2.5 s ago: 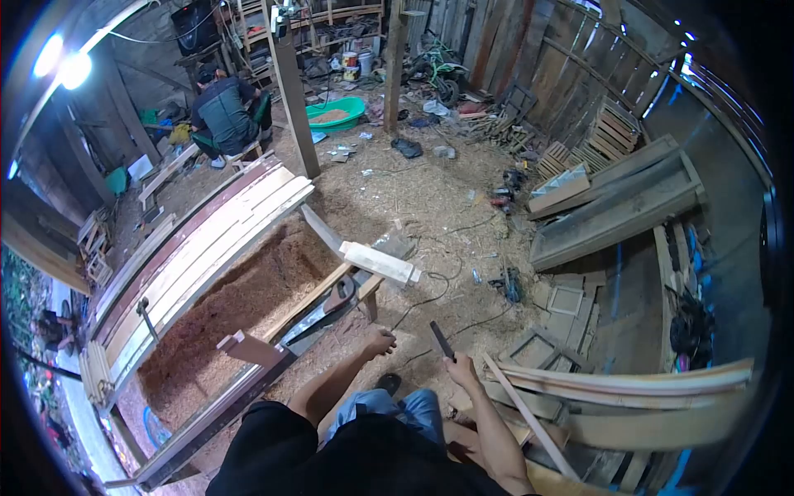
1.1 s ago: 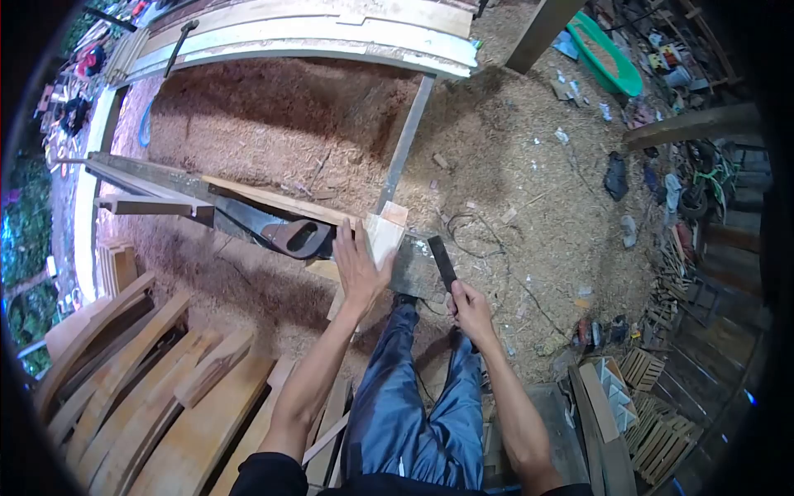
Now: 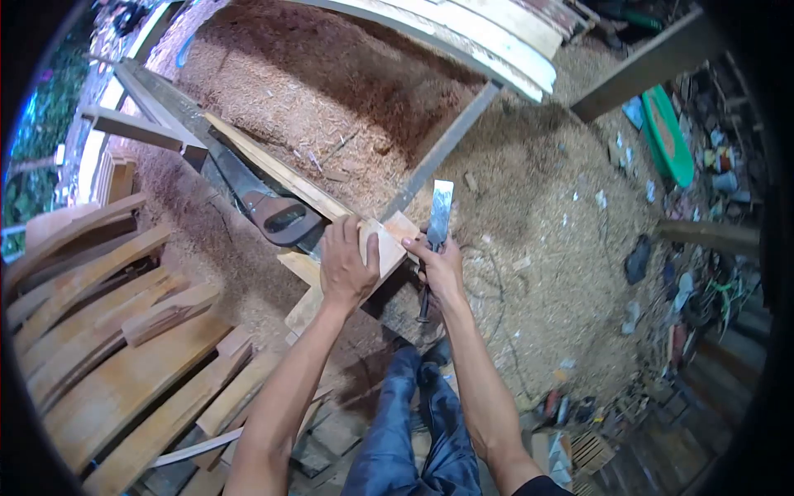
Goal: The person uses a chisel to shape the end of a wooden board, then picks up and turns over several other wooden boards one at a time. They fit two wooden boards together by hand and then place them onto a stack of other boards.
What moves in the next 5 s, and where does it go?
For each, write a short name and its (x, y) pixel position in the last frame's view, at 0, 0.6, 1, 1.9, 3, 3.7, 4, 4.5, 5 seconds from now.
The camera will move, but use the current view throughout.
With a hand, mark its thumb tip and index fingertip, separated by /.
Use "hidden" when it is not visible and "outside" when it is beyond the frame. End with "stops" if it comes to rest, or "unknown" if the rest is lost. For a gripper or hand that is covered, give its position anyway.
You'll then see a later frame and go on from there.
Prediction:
flat steel chisel: (435, 238) (476, 247) (480, 250) (502, 293) (499, 298) (491, 289) (487, 291) (471, 306) (488, 292)
short pale wooden board with tenons: (350, 273) (383, 323) (408, 321) (418, 301) (418, 297) (422, 295) (424, 292) stops
left hand: (374, 237)/(358, 217) (432, 297)/(400, 246) (449, 285)/(425, 252) (419, 233)/(359, 226) (424, 236)/(358, 226) (430, 237)/(358, 227) (424, 236)/(359, 227) stops
right hand: (406, 240)/(419, 232) (447, 257)/(458, 248) (460, 260)/(467, 253) (507, 291)/(488, 277) (502, 301)/(488, 286) (496, 296)/(484, 280) (494, 299)/(481, 282) (474, 317)/(467, 298) (495, 298)/(481, 283)

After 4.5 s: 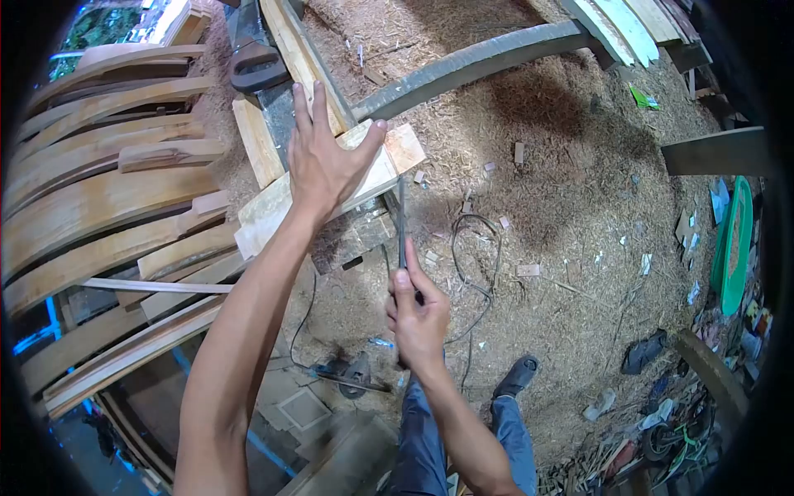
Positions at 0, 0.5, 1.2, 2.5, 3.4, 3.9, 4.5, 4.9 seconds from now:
flat steel chisel: (403, 258) (438, 252) (398, 249) (444, 243) (411, 262) (432, 262) (432, 243) (418, 251)
left hand: (381, 128)/(313, 84) (381, 126)/(314, 83) (375, 127)/(314, 78) (380, 128)/(316, 84) (341, 160)/(314, 115) (338, 151)/(313, 130) (340, 153)/(313, 135) (340, 155)/(321, 140)
right hand: (396, 274)/(406, 245) (442, 266)/(436, 235) (386, 271)/(402, 243) (450, 259)/(441, 229) (406, 270)/(417, 239) (431, 263)/(434, 240) (431, 250)/(430, 230) (415, 258)/(431, 233)

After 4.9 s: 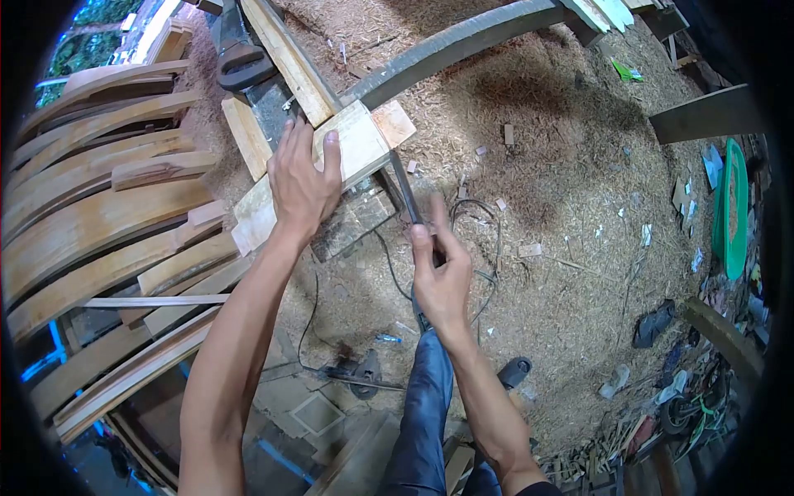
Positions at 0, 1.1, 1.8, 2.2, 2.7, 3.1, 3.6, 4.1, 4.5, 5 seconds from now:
flat steel chisel: (418, 226) (418, 227) (420, 238) (419, 227) (410, 241) (480, 214) (507, 254) (460, 301) (415, 297) (444, 330)
short pale wooden board with tenons: (319, 174) (321, 172) (320, 171) (325, 170) (319, 177) (306, 194) (353, 275) (344, 218) (317, 200) (348, 243)
left hand: (331, 138)/(312, 127) (331, 136)/(312, 128) (332, 138)/(311, 127) (333, 136)/(314, 129) (338, 140)/(305, 127) (369, 210)/(331, 142) (404, 269)/(399, 249) (354, 240)/(301, 209) (335, 205)/(296, 163) (360, 212)/(309, 172)
right hand: (415, 232)/(429, 208) (421, 247)/(420, 207) (413, 253)/(421, 223) (423, 246)/(423, 208) (399, 253)/(417, 220) (453, 230)/(477, 216) (467, 270)/(483, 264) (429, 301)/(449, 315) (385, 292)/(400, 303) (427, 329)/(436, 334)

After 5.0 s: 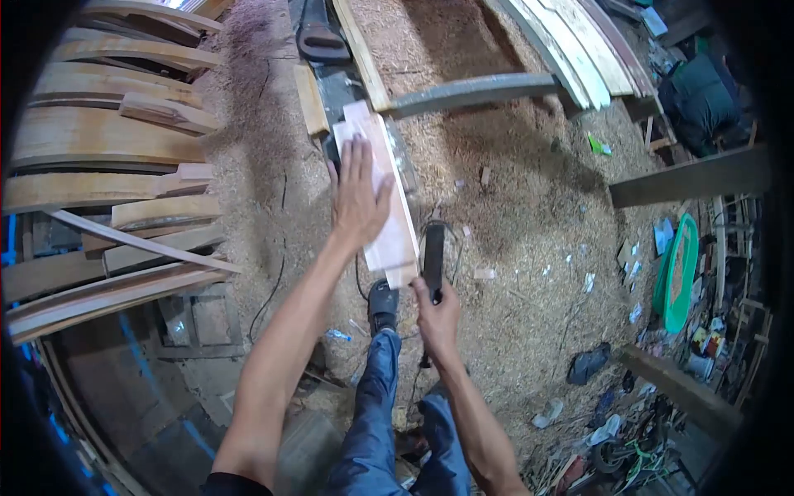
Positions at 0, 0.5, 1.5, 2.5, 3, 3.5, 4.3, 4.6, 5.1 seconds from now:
flat steel chisel: (432, 285) (452, 308) (446, 312) (434, 304) (425, 301) (435, 305) (426, 300) (427, 299) (431, 311)
left hand: (396, 174)/(366, 137) (385, 150)/(342, 126) stops
right hand: (419, 281)/(423, 289) (457, 318)/(455, 301) (446, 319)/(447, 303) (439, 316)/(439, 300) (426, 313)/(427, 295) (440, 318)/(441, 300) (426, 311)/(429, 294) (435, 304)/(433, 290) (435, 322)/(433, 305)

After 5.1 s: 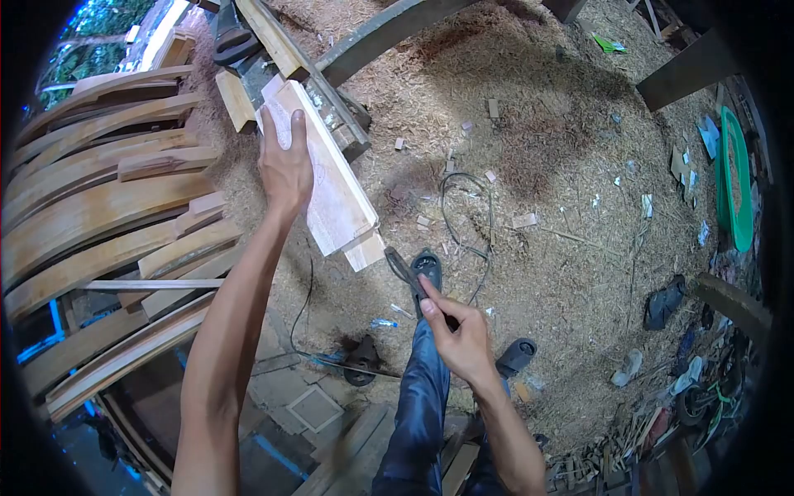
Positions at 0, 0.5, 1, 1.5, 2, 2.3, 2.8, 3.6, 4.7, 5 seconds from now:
flat steel chisel: (419, 291) (405, 276) (411, 279) (443, 259) (411, 228) (448, 267) (418, 296) (411, 288) (403, 277) (416, 295)
right hand: (424, 306)/(423, 283) (405, 285)/(412, 259) (415, 293)/(416, 268) (417, 260)/(423, 244) (375, 233)/(379, 234) (433, 272)/(447, 246) (422, 311)/(423, 282) (415, 303)/(415, 275) (404, 288)/(404, 269) (418, 304)/(416, 284)

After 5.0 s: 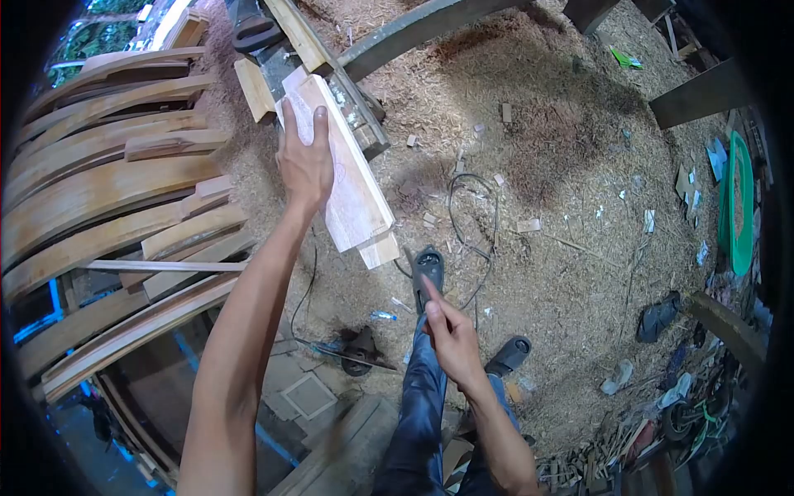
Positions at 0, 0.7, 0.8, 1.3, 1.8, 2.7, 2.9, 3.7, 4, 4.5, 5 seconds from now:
flat steel chisel: (426, 295) (425, 291) (424, 288) (420, 285) (426, 291) (416, 291) (444, 255) (438, 227) (461, 246) (439, 267) (434, 268)
right hand: (427, 304)/(426, 284) (427, 302)/(426, 277) (426, 300)/(425, 275) (423, 288)/(415, 274) (432, 304)/(434, 276) (424, 288)/(405, 284) (413, 249)/(408, 255) (396, 226)/(403, 228) (437, 253)/(449, 242) (443, 284)/(438, 253) (441, 286)/(432, 252)

